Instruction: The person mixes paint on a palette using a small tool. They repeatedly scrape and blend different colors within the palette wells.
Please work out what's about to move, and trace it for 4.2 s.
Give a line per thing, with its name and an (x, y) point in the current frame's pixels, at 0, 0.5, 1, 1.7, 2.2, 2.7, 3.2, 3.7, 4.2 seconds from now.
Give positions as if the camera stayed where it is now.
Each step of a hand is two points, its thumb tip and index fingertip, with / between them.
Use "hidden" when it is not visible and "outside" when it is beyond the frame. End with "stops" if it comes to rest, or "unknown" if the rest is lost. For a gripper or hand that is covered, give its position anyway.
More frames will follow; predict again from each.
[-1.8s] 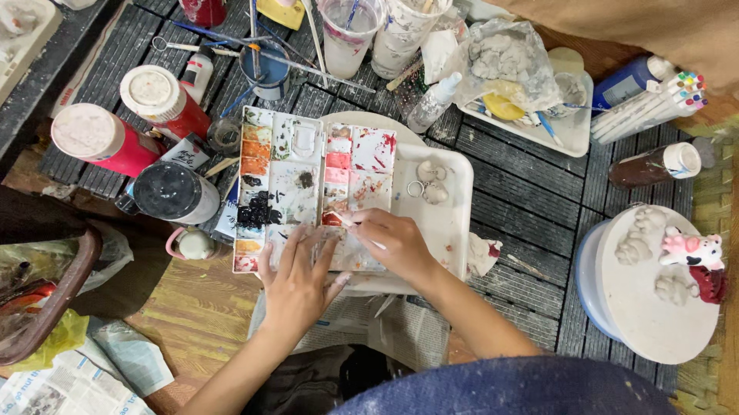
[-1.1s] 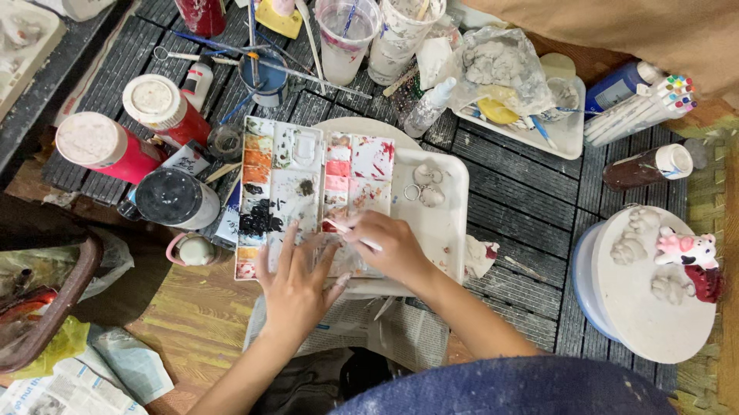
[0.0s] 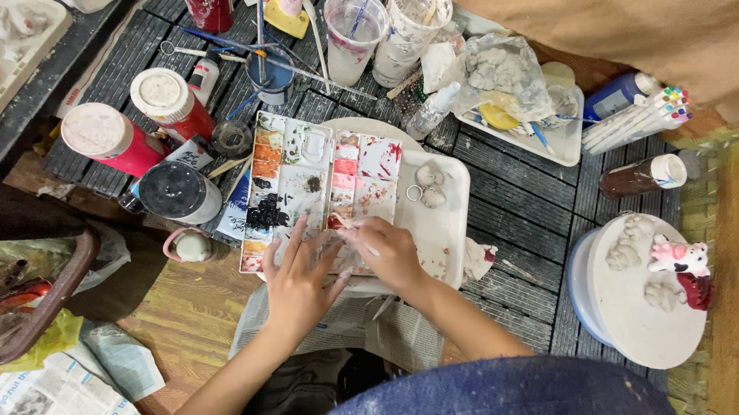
small thin scraping tool: (358, 239) (374, 226) (370, 228) (367, 231) (380, 222) (393, 213) (339, 231) (343, 222) (388, 221)
right hand: (352, 238)/(344, 231) (359, 223)/(366, 225) (359, 229)/(370, 231) (348, 231)/(357, 222) (355, 243)/(344, 239) (378, 207)/(375, 219) (351, 227)/(340, 217) (355, 225)/(341, 212) (372, 224)/(378, 217)

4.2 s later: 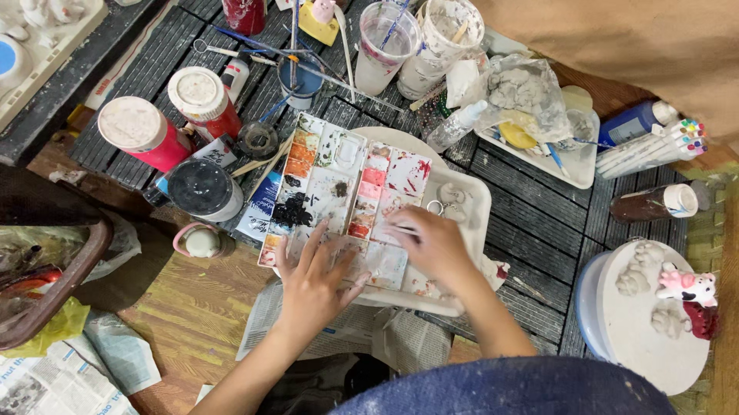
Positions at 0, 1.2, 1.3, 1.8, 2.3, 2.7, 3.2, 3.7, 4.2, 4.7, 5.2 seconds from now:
small thin scraping tool: (402, 229) (385, 230) (385, 243) (365, 240) (362, 236) (386, 234) (383, 235) (369, 241) (369, 241) (380, 245) (370, 245)
right hand: (387, 231)/(392, 225) (375, 238)/(385, 230) (369, 241)/(375, 236) (374, 247)/(373, 243) (367, 256)/(375, 264) (382, 237)/(390, 243) (368, 226)/(369, 212) (362, 230)/(357, 225) (359, 220)/(359, 216) (361, 233)/(364, 219) (371, 227)/(361, 219)

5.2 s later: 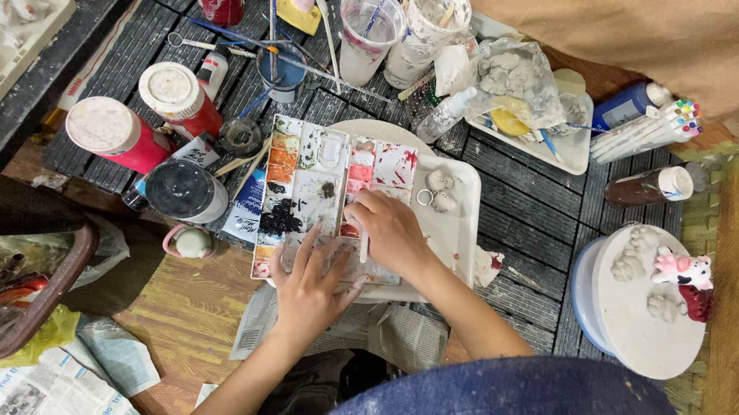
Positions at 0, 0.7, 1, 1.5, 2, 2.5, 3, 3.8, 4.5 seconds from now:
small thin scraping tool: (364, 242) (474, 269) (481, 256) (488, 271) (486, 277) (468, 273) (416, 243) (380, 265) (389, 255)
left hand: (361, 279)/(345, 252) (357, 274)/(343, 251) (357, 276)/(344, 251) (430, 279)/(438, 262) (418, 282)/(430, 271) (353, 275)/(342, 251) stops
right hand: (364, 223)/(353, 216) (456, 253)/(452, 240) (457, 242)/(451, 243) (466, 263)/(462, 260) (463, 261)/(463, 259) (439, 258)/(446, 250) (392, 234)/(384, 232) (374, 253)/(375, 253) (376, 244)/(376, 245)

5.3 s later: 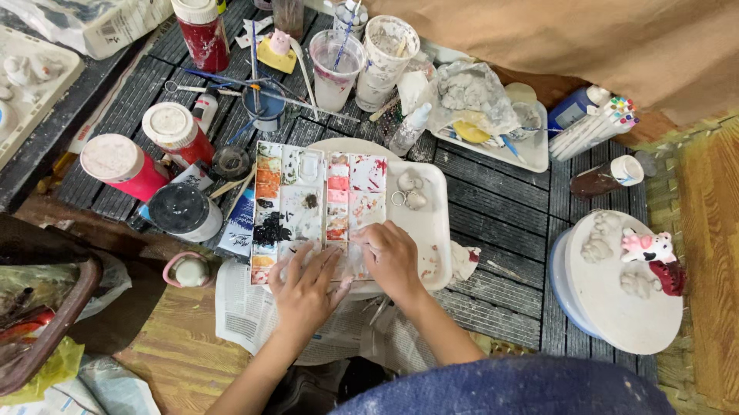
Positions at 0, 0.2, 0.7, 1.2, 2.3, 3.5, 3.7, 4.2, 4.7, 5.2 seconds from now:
small thin scraping tool: (371, 250) (373, 245) (368, 238) (372, 232) (375, 224) (364, 234) (362, 232) (360, 231) (360, 224) (369, 230)
right hand: (359, 239)/(360, 240) (361, 236)/(363, 235) (352, 238)/(360, 234) (355, 232)/(359, 229) (355, 232)/(360, 226) (350, 238)/(355, 233) (347, 232)/(354, 229) (346, 239)/(351, 233) (352, 229)/(351, 221) (355, 236)/(361, 222)

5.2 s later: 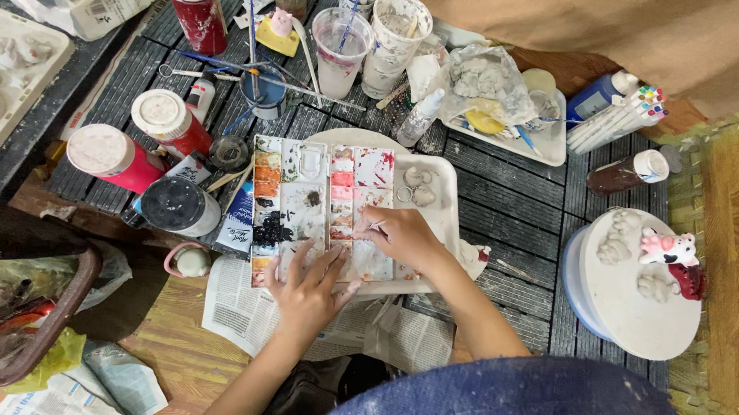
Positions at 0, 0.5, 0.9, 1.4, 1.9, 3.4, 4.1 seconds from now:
left hand: (358, 278)/(338, 256) (359, 279)/(338, 256) (358, 280)/(339, 257) (358, 280)/(339, 259) (355, 280)/(339, 259) (313, 263)/(310, 249) (318, 264)/(314, 257)
right hand: (357, 233)/(363, 219) (348, 236)/(351, 220) (345, 234)/(349, 230) (349, 231)/(358, 232) (352, 222)/(365, 225) (344, 237)/(351, 229) (345, 225)/(353, 223)

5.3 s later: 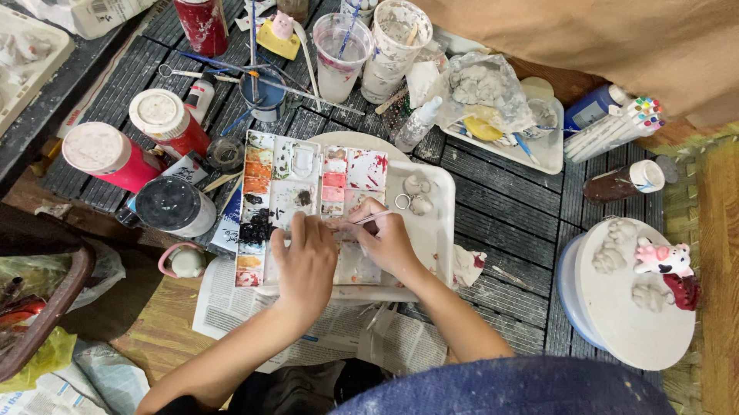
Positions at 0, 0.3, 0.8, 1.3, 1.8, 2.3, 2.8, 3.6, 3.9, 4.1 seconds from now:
small thin scraping tool: (365, 219) (367, 217) (367, 217) (413, 222) (467, 278) (470, 278) (481, 270) (362, 229) stops
left hand: (315, 247)/(313, 235) (307, 238)/(310, 226) (313, 221)/(312, 215) (356, 242)/(357, 231) (434, 277)/(430, 262) (431, 273)/(429, 253) (415, 290)/(417, 279) (334, 287)/(324, 268) stops
right hand: (348, 225)/(355, 222) (346, 224)/(356, 221) (344, 226)/(353, 222) (398, 226)/(405, 219) (449, 272)/(460, 272) (452, 274)/(462, 273) (457, 266)/(469, 262) (343, 231)/(351, 227) stops

